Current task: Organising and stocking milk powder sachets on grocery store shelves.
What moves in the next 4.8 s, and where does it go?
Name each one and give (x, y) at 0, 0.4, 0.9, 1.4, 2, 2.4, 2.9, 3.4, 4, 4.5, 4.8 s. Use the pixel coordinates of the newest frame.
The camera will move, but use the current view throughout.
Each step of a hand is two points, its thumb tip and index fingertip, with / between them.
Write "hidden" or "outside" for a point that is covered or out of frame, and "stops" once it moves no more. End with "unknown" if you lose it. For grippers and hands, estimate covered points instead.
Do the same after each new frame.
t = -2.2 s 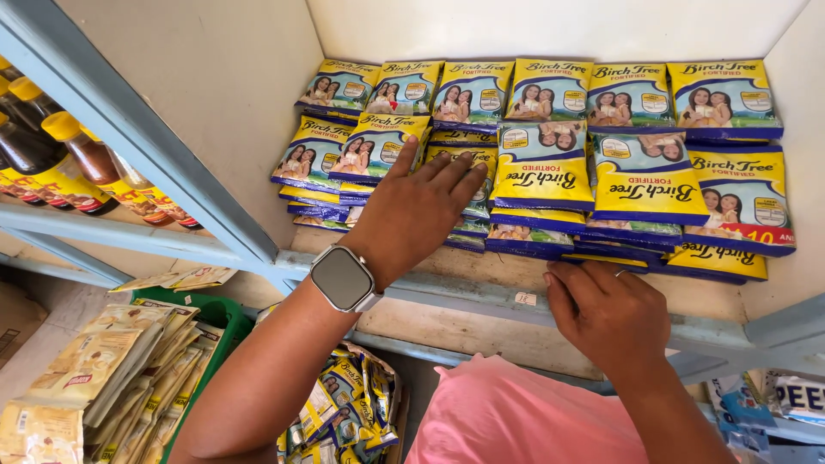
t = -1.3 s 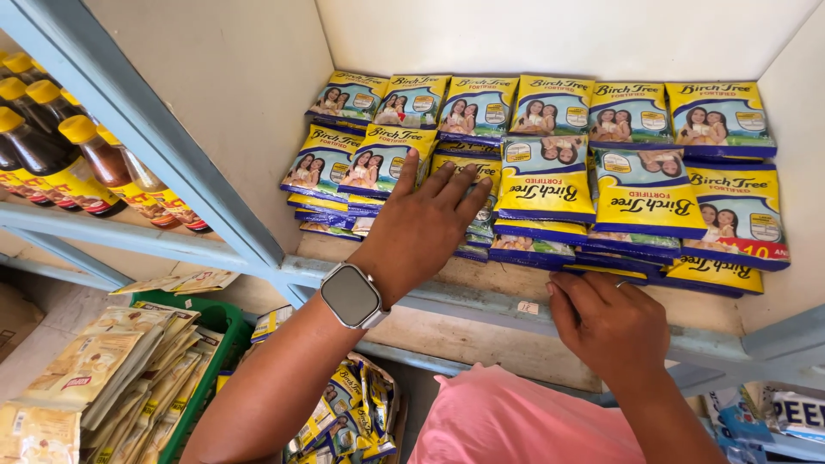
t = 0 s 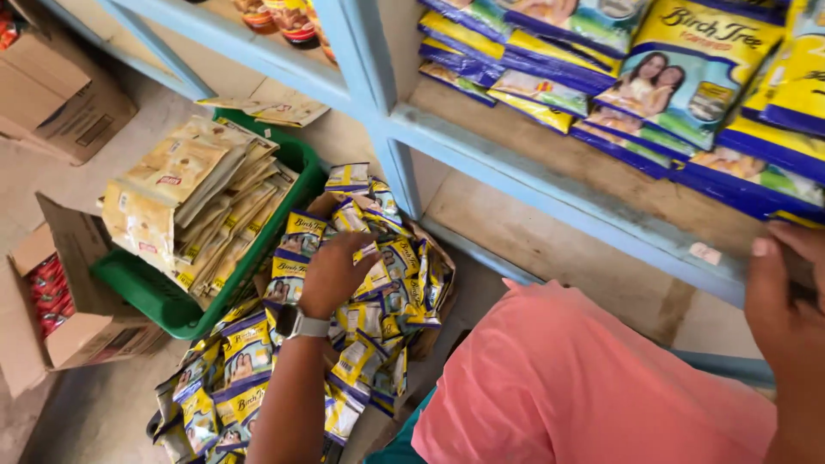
yellow Birch Tree milk sachet strip: hidden (365, 240) (375, 237) (522, 368) (539, 368) (580, 376) (591, 378) (574, 377) (523, 390) (540, 337) (537, 295)
left hand: (380, 255)/(377, 238) (361, 280)/(369, 253) (353, 237)/(351, 229) (495, 430)/(501, 426) (538, 347)/(536, 336) (597, 411)/(578, 345) (613, 426)/(589, 328) (598, 405)/(605, 336) (536, 423)/(566, 379) (519, 385)/(508, 254) (522, 308)/(493, 199)

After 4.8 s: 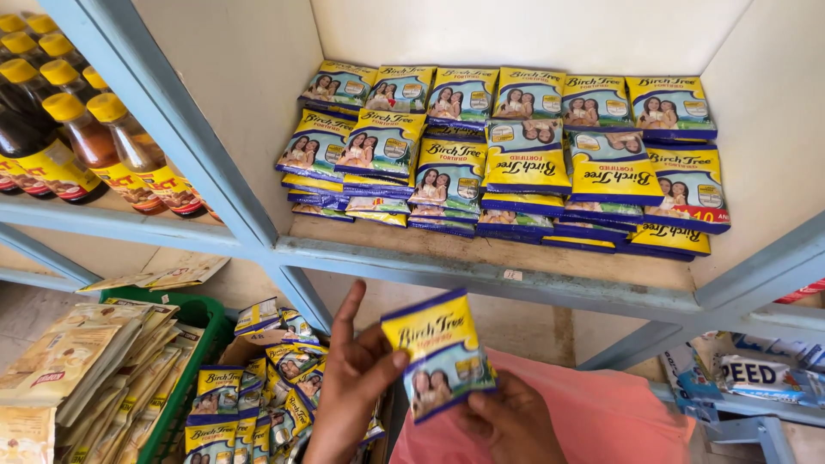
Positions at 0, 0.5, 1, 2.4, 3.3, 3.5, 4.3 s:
yellow Birch Tree milk sachet strip: (438, 353) (451, 193) (452, 164) (469, 148) (446, 171) stops
yellow Birch Tree milk sachet strip: (214, 418) (214, 418) (214, 418) (214, 418) (214, 418) (208, 408) (327, 385)
left hand: (407, 360)/(362, 287) (427, 265)/(417, 226) (418, 197)/(427, 173) (494, 202)/(487, 133) (342, 432)/(337, 401) (256, 429)/(227, 414) (335, 400)/(317, 354)
right hand: (478, 396)/(474, 376) (470, 238)/(472, 227) (464, 204)/(467, 204) (516, 221)/(516, 126) outside/(382, 433) outside/(388, 433) (398, 430)/(391, 403)

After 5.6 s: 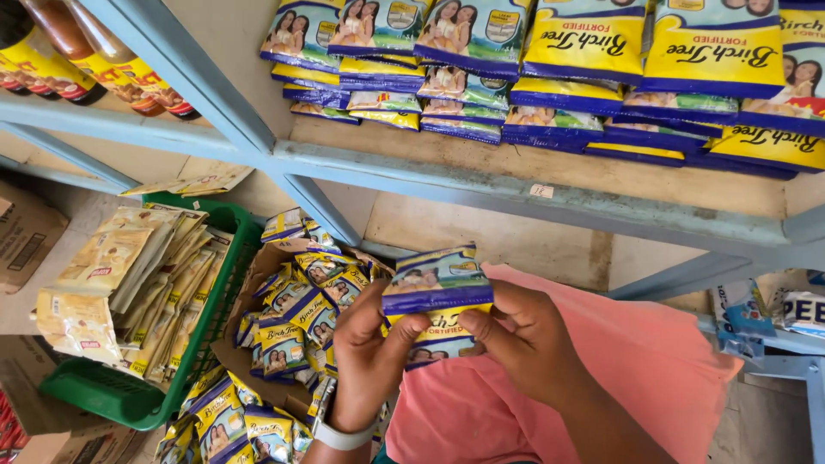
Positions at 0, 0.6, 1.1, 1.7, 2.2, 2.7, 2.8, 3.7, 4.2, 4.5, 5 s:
yellow Birch Tree milk sachet strip: (437, 304) (425, 307) (427, 330) (479, 352) (547, 348) (453, 296) (444, 286) outside (298, 3) outside hidden
left hand: (432, 318)/(422, 304) (436, 333)/(408, 332) (439, 329)/(423, 299) (467, 329)/(456, 317) (518, 384)/(528, 342) (454, 331)/(405, 272) (446, 321)/(388, 265) (267, 59)/(272, 66) (281, 49)/(293, 74) outside outside
right hand: (469, 314)/(452, 302) (483, 316)/(499, 303) (484, 318)/(484, 302) (483, 321)/(491, 316) (533, 306)/(539, 308) (491, 341)/(493, 292) (488, 334)/(492, 290) (420, 333)/(416, 303) (429, 339)/(423, 317) stops

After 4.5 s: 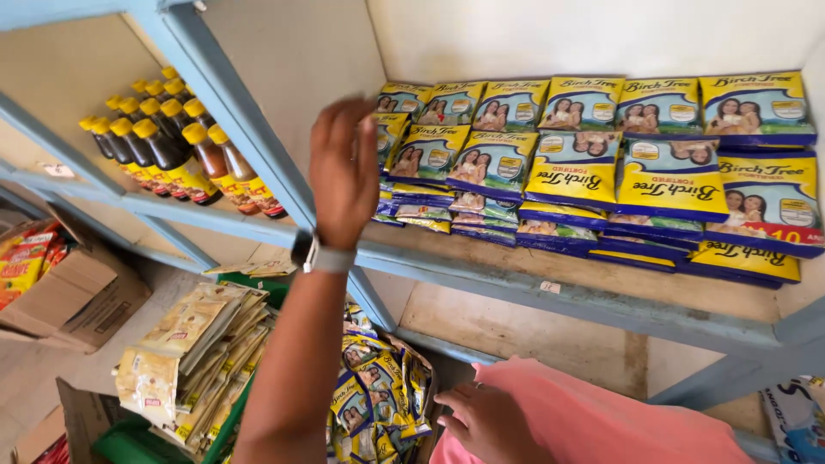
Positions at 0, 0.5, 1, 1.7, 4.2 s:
yellow Birch Tree milk sachet strip: (384, 137) hidden hidden hidden (352, 130)
yellow Birch Tree milk sachet strip: hidden hidden hidden (350, 367) (491, 427)
left hand: (364, 125)/(365, 108) (387, 144)/(377, 107) (313, 329)/(320, 330) (346, 378)/(341, 369) (451, 399)/(434, 350)
right hand: (442, 422)/(440, 401) (442, 423)/(441, 401) (439, 432)/(437, 412) (437, 417)/(435, 407) outside/(567, 456)

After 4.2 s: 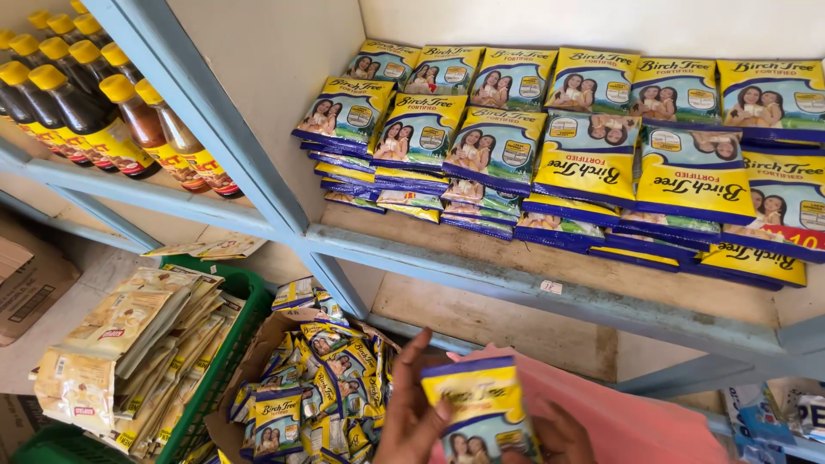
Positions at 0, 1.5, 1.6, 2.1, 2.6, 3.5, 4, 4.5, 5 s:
yellow Birch Tree milk sachet strip: (481, 412) (538, 362) (555, 378) (572, 369) (548, 281) (395, 43) (388, 30) (388, 34) (408, 28)
left hand: (447, 392)/(426, 340) (494, 391)/(499, 380) (499, 395)/(503, 388) (524, 415)/(534, 388) (492, 331)/(540, 327) (362, 35)/(368, 23) (419, 49)/(394, 8) (418, 52)/(390, 17) (496, 70)/(476, 18)
right hand: outside/(550, 432) (554, 421)/(628, 355) (565, 407)/(604, 349) (606, 362)/(562, 341) (636, 290)/(568, 232) (505, 242)/(525, 192) (508, 242)/(529, 193) (500, 244)/(519, 195) (500, 244)/(520, 190)

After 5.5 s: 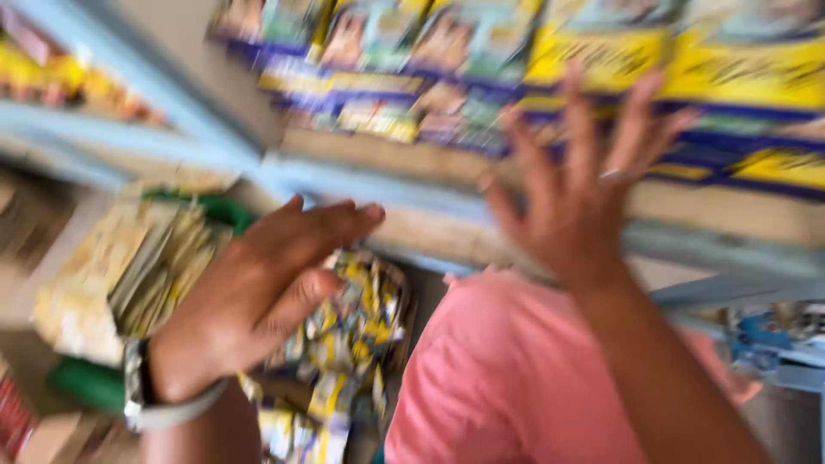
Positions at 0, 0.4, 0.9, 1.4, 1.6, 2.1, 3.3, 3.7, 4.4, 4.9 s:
yellow Birch Tree milk sachet strip: (261, 342) (261, 342) (285, 317) (295, 313) (314, 301) (443, 345) (457, 351) (499, 343) hidden outside
left hand: (335, 274)/(365, 208) (278, 302)/(271, 288) (307, 323)/(263, 307) (296, 312)/(297, 322) (308, 294)/(308, 289) (428, 362)/(435, 330) (426, 287)/(429, 285) (454, 278)/(445, 254) outside outside
right hand: (490, 177)/(514, 104) (451, 346)/(459, 308) (428, 379)/(429, 350) (428, 385)/(427, 353) (432, 386)/(426, 359) (466, 343)/(474, 306) (464, 355)/(501, 287) (501, 359)/(534, 309) outside (787, 174)/outside

